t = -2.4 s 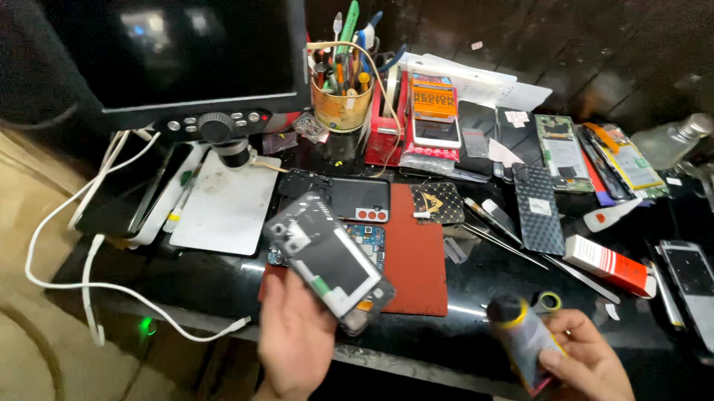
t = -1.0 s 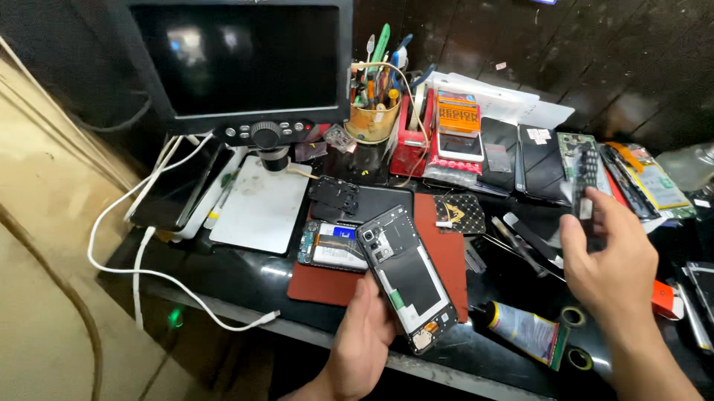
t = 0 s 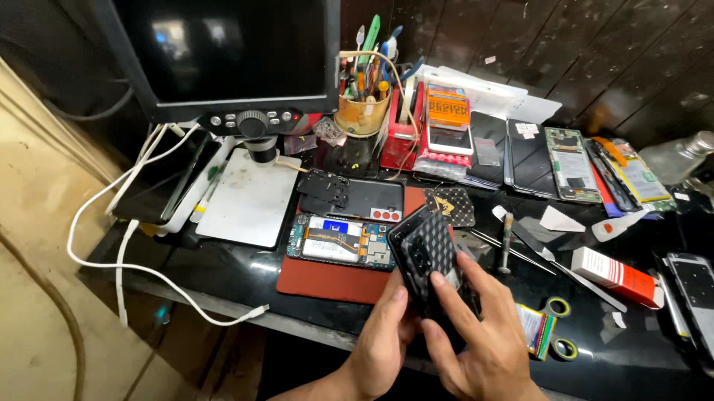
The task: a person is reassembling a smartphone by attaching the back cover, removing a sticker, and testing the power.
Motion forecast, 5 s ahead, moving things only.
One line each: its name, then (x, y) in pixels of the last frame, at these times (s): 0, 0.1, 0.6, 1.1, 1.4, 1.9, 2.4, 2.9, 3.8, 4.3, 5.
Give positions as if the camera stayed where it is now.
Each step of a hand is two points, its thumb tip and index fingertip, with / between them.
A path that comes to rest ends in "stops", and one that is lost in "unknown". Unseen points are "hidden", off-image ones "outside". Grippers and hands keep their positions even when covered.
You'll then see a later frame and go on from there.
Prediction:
black smartphone body: (435, 278) (432, 276) (425, 278) (422, 276) (423, 276) (423, 276) (423, 276) (422, 276) (407, 264) (405, 255) (412, 288)
black patterned phone back cover: (437, 276) (435, 273) (427, 276) (424, 274) (424, 274) (424, 274) (425, 275) (424, 275) (408, 262) (407, 254) (413, 288)
left hand: (403, 289)/(432, 252) (401, 290)/(425, 249) (395, 291)/(413, 245) (392, 288)/(417, 244) (392, 288)/(417, 244) (397, 289)/(420, 245) (407, 291)/(425, 251) (409, 290)/(424, 248) (393, 263)/(409, 244) (391, 257)/(407, 232) (406, 286)/(408, 258)
right hand: (430, 320)/(438, 277) (424, 316)/(429, 273) (418, 311)/(424, 273) (416, 310)/(421, 273) (415, 309)/(419, 272) (416, 309)/(419, 272) (419, 311)/(419, 272) (419, 310)/(418, 272) (480, 331)/(474, 275) (422, 325)/(432, 303) (427, 382)/(419, 352)

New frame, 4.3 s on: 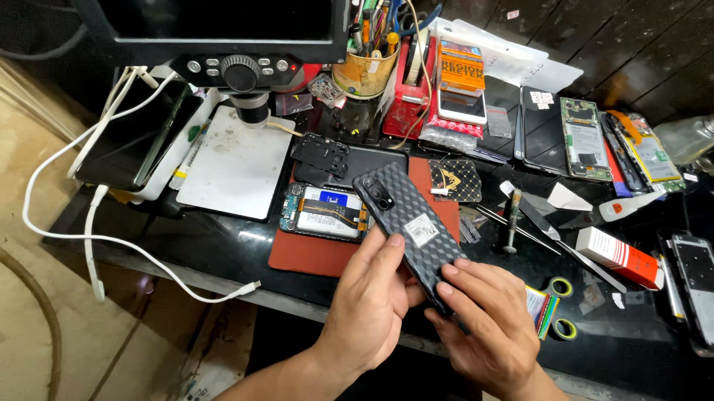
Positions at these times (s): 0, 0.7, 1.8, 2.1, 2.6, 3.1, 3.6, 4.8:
black smartphone body: (415, 235) (421, 271) (437, 285) (435, 285) (431, 293) (456, 313) (464, 325) (469, 325)
black patterned phone back cover: (416, 234) (422, 271) (437, 285) (435, 285) (431, 293) (455, 315) (464, 327) (472, 328)
left hand: (400, 238)/(417, 209) (417, 270)/(418, 238) (432, 285)/(435, 243) (432, 288)/(432, 252) (424, 291)/(432, 260) (448, 317)/(454, 272) (457, 327)/(457, 300) (469, 310)/(448, 299)
right hand: (430, 311)/(443, 288) (433, 369)/(426, 339) (479, 292)/(482, 274) (481, 288)/(482, 294) (514, 256)/(520, 255) (470, 282)/(450, 270) (472, 285)/(458, 290) (479, 281)/(462, 283)

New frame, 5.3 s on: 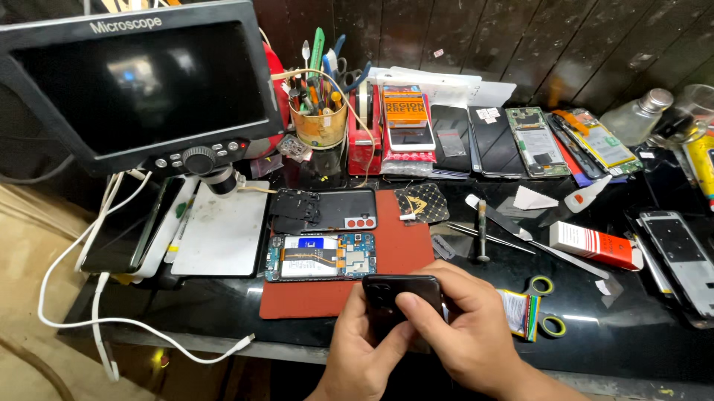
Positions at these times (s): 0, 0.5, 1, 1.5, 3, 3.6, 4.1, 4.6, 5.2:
black smartphone body: (402, 312) (387, 304) (376, 308) (371, 305) (357, 298) (360, 306) (357, 306) (363, 301) (298, 311)
black patterned phone back cover: (402, 314) (387, 307) (372, 310) (371, 305) (354, 300) (357, 308) (354, 309) (361, 303) (297, 312)
left hand: (414, 321)/(403, 287) (399, 315)/(391, 269) (361, 296)/(357, 253) (369, 296)/(351, 265) (335, 287)/(325, 248) (355, 294)/(342, 262) (354, 297)/(338, 261) (358, 298)/(343, 267) (304, 307)/(274, 272)
right hand: (406, 297)/(402, 295) (410, 284)/(399, 278) (464, 278)/(431, 273) (405, 296)/(405, 252) (393, 315)/(382, 307) (396, 321)/(387, 312) (387, 325)/(387, 311) (397, 310)/(393, 312) (401, 178)/(394, 181)

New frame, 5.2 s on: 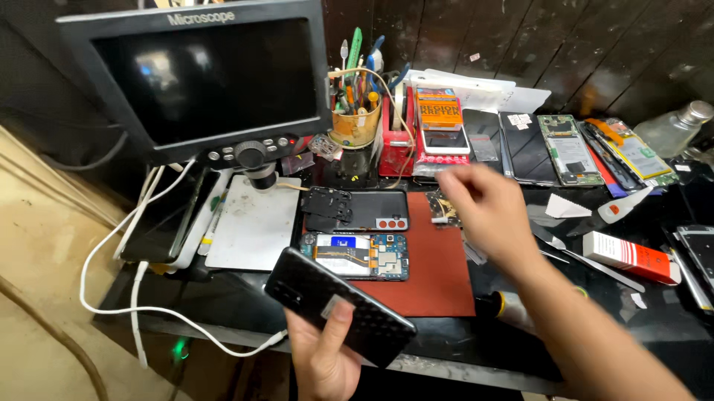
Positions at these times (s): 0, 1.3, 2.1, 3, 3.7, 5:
black smartphone body: (339, 307) (296, 314) (314, 308) (316, 309) (290, 301) (304, 308)
black patterned phone back cover: (338, 309) (294, 317) (314, 309) (316, 310) (290, 304) (303, 312)
left hand: (347, 304)/(314, 268) (294, 314)/(264, 268) (333, 308)/(288, 277) (337, 314)/(287, 280) (303, 302)/(244, 265) (313, 312)/(281, 276)
right hand: (446, 180)/(435, 183) (417, 156)/(422, 161) (386, 322)/(362, 279) (384, 315)/(365, 282) (409, 315)/(404, 282) (371, 303)/(366, 308)

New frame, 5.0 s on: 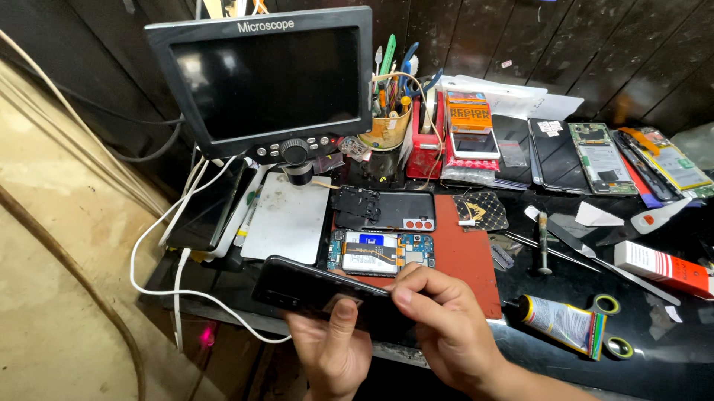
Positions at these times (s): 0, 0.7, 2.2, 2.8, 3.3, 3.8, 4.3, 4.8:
black smartphone body: (337, 299) (355, 301) (348, 306) (343, 314) (341, 317) (355, 311) stops
black patterned phone back cover: (336, 302) (352, 304) (343, 309) (340, 317) (338, 319) (354, 313) stops
left hand: (347, 302)/(316, 267) (354, 303)/(352, 278) (346, 310)/(343, 276) (342, 316)/(335, 277) (345, 319)/(325, 268) (376, 315)/(349, 267) stops
right hand: (400, 297)/(395, 302) (397, 314)/(398, 314) (425, 134)/(426, 137) (424, 151)/(456, 159) (467, 157)/(470, 163) (370, 279)/(380, 284) (370, 273)/(383, 280) (374, 271)/(384, 278)

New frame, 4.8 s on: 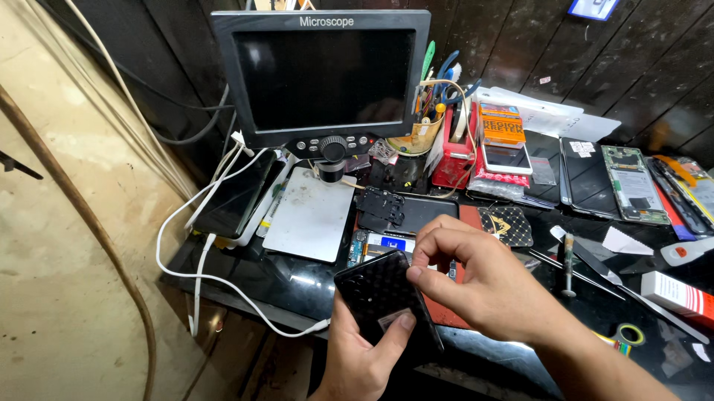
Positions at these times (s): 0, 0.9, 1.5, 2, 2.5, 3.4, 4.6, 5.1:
black smartphone body: (388, 312) (393, 307) (401, 312) (405, 322) (405, 322) (366, 306) stops
black patterned phone back cover: (387, 313) (392, 309) (400, 314) (402, 323) (403, 323) (361, 308) stops
left hand: (409, 318)/(383, 267) (418, 314)/(387, 265) (423, 323)/(408, 272) (415, 330)/(404, 272) (415, 328)/(404, 269) (365, 307)/(361, 274) (356, 305)/(346, 262) (360, 299)/(342, 251)
right hand: (410, 272)/(418, 280) (401, 274)/(404, 260) (410, 264)/(421, 288) (415, 276)/(412, 284) (407, 267)/(409, 284) (496, 177)/(492, 175) (462, 141)/(473, 152) (466, 167)/(474, 178)

